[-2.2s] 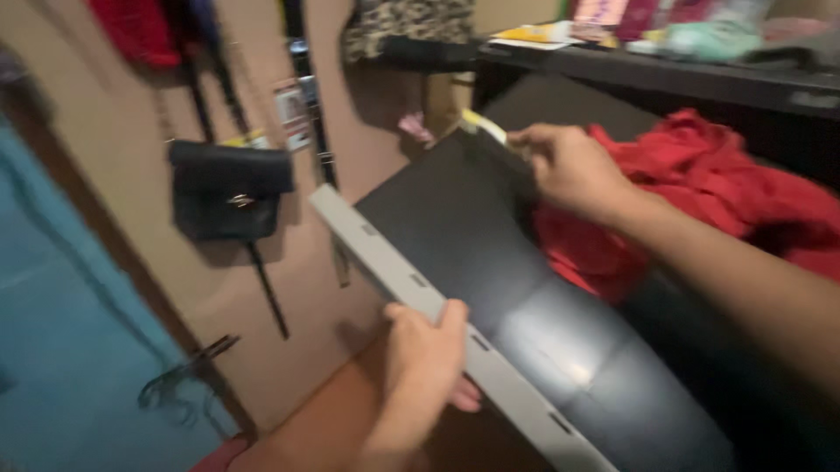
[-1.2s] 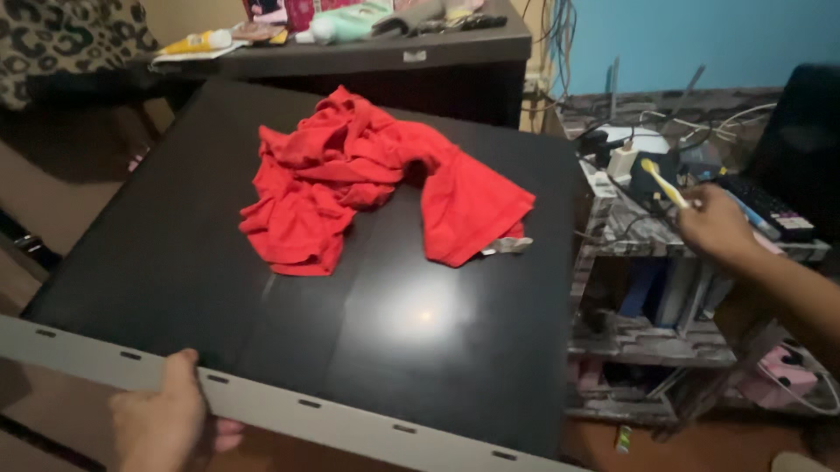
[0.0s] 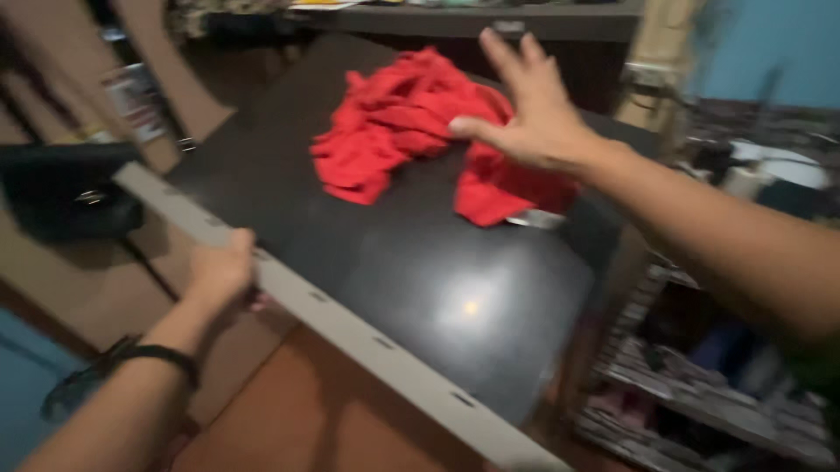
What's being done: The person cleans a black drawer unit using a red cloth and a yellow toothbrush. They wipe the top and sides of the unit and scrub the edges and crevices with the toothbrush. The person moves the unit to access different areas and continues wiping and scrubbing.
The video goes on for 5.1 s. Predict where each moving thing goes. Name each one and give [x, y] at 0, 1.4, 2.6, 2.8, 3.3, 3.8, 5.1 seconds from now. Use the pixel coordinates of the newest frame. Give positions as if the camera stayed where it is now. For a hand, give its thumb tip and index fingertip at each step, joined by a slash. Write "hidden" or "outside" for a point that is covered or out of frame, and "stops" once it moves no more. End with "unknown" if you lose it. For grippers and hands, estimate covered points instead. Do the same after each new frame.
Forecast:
black drawer with grey front: [387, 243] [365, 220] [368, 212] [372, 220] [334, 242] outside hidden
red cloth: [420, 128] [324, 112] [615, 211] [629, 205] [606, 193] [419, 276] hidden
left hand: [247, 235]/[255, 265] [254, 270]/[241, 296] [253, 256]/[243, 279] [270, 261]/[237, 283] [242, 324]/[205, 329] outside unknown
right hand: [463, 134]/[493, 46] [289, 134]/[284, 101] [633, 182]/[633, 176] [651, 187]/[632, 182] [625, 191]/[601, 186] [436, 282]/[428, 256] unknown

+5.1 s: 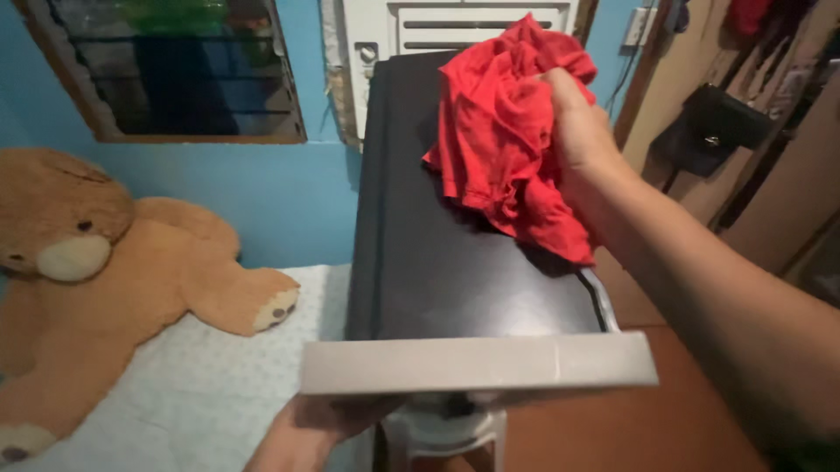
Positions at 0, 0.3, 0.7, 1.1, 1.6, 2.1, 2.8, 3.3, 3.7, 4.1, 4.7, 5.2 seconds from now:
black drawer with grey front: [472, 256] [415, 287] [419, 295] [435, 288] [465, 290] [472, 294] [491, 299] [477, 291] [474, 291] [475, 292] [484, 288] [479, 284]
red cloth: [509, 138] [465, 170] [491, 183] [405, 198] [442, 188] [468, 191] [429, 216] [391, 207] [484, 163] [474, 171] [381, 187] [430, 211]
left hand: [376, 350]/[396, 346] [315, 330]/[343, 341] [303, 204]/[337, 234] [360, 222]/[357, 224] [357, 224]/[359, 211] [347, 224]/[348, 212] [368, 218]/[324, 194] [347, 208]/[307, 188] [351, 208]/[311, 186] [357, 205]/[306, 192] [349, 193]/[323, 188] [369, 215]/[315, 198]
right hand: [542, 78]/[518, 89] [498, 121]/[485, 131] [507, 147]/[504, 154] [417, 223]/[431, 179] [440, 210]/[460, 181] [482, 217]/[486, 173] [472, 227]/[468, 190] [412, 238]/[413, 200] [514, 171]/[511, 145] [506, 185]/[508, 154] [368, 193]/[368, 184] [451, 217]/[443, 187]

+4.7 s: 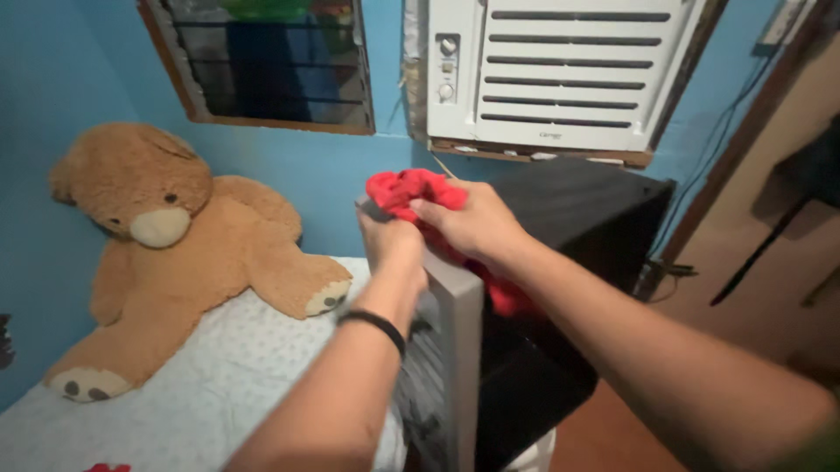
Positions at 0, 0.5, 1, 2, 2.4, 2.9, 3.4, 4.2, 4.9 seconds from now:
black drawer with grey front: [525, 321] [519, 316] [511, 319] [511, 305] [524, 318] [527, 327] [518, 324] [481, 301] [461, 290]
red cloth: [427, 203] [477, 229] [467, 213] [561, 162] [455, 218] [494, 231] [539, 225] [471, 285] [462, 317]
left hand: [396, 202]/[373, 193] [413, 228]/[363, 202] [422, 234]/[374, 203] [430, 239]/[396, 212] [425, 235]/[395, 211] [417, 229]/[392, 208] [425, 225]/[402, 206] [435, 183]/[430, 204] [431, 182]/[424, 209]
right hand: [412, 209]/[414, 198] [500, 239]/[495, 206] [459, 244]/[479, 209] [567, 171]/[581, 140] [477, 229]/[472, 194] [522, 249]/[529, 221] [557, 253]/[567, 221] [454, 329]/[480, 313] [478, 286]/[457, 286]

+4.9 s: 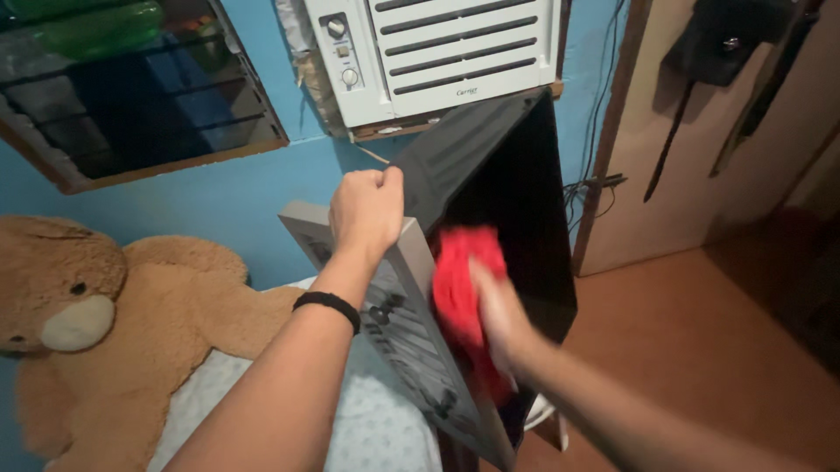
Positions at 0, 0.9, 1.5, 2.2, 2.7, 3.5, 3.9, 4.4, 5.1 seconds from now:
black drawer with grey front: [459, 269] [492, 240] [527, 257] [500, 293] [504, 323] stops
red cloth: [469, 295] [571, 106] [522, 63] [515, 188] stops
left hand: [393, 171]/[393, 201] [466, 201]/[448, 218] [463, 187]/[454, 217] [446, 225]/[343, 213] [552, 194]/[492, 131] outside unknown
right hand: [473, 260]/[449, 267] [540, 104]/[544, 103] [467, 120]/[465, 89] [497, 192]/[506, 187] [571, 201]/[569, 160] outside unknown

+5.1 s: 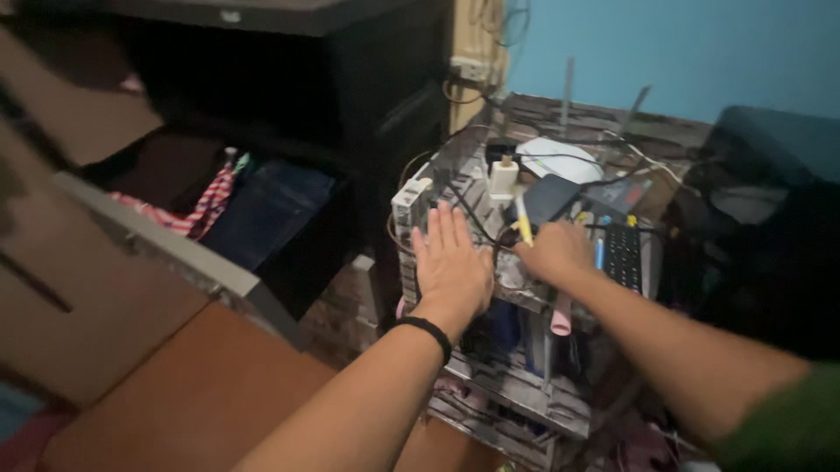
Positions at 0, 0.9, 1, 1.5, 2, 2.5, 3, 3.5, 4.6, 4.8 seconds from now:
yellow and white toothbrush: [524, 223] outside outside outside outside outside outside outside outside outside
left hand: [489, 250]/[455, 208] outside outside outside outside outside outside outside outside outside
right hand: [521, 247]/[544, 247] outside outside outside outside outside outside outside outside outside

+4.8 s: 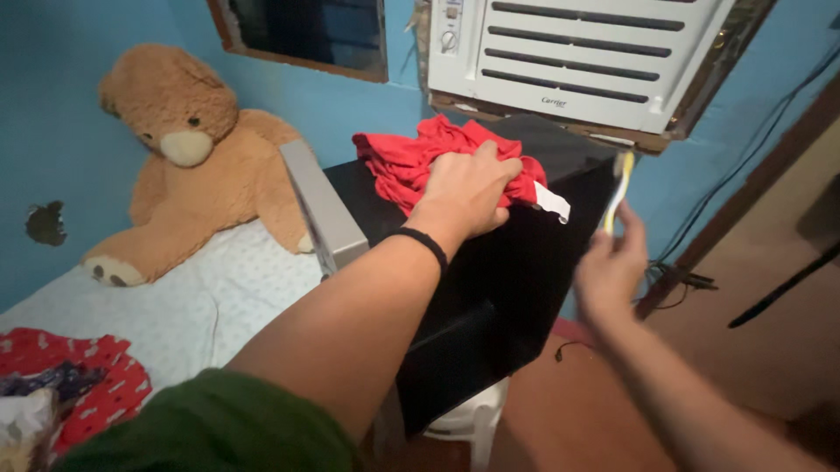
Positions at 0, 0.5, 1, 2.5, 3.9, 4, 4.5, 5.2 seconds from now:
red cloth: [440, 164] [435, 169] [438, 171] [324, 115] [317, 118] [313, 117] [316, 119] [435, 128]
yellow and white toothbrush: [616, 199] [649, 173] [636, 166] [402, 159] [405, 254] [433, 233] [434, 226] [558, 124]
left hand: [498, 213]/[507, 172] [497, 217]/[504, 178] [496, 220]/[501, 180] [351, 159]/[314, 108] [320, 158]/[304, 109] [321, 156]/[304, 108] [325, 149]/[312, 113] [466, 158]/[463, 110]
right hand: [600, 229]/[618, 201] [661, 212]/[652, 181] [655, 199]/[637, 178] [439, 177]/[424, 162] [465, 284]/[432, 253] [478, 266]/[453, 250] [493, 265]/[460, 238] [594, 134]/[564, 124]

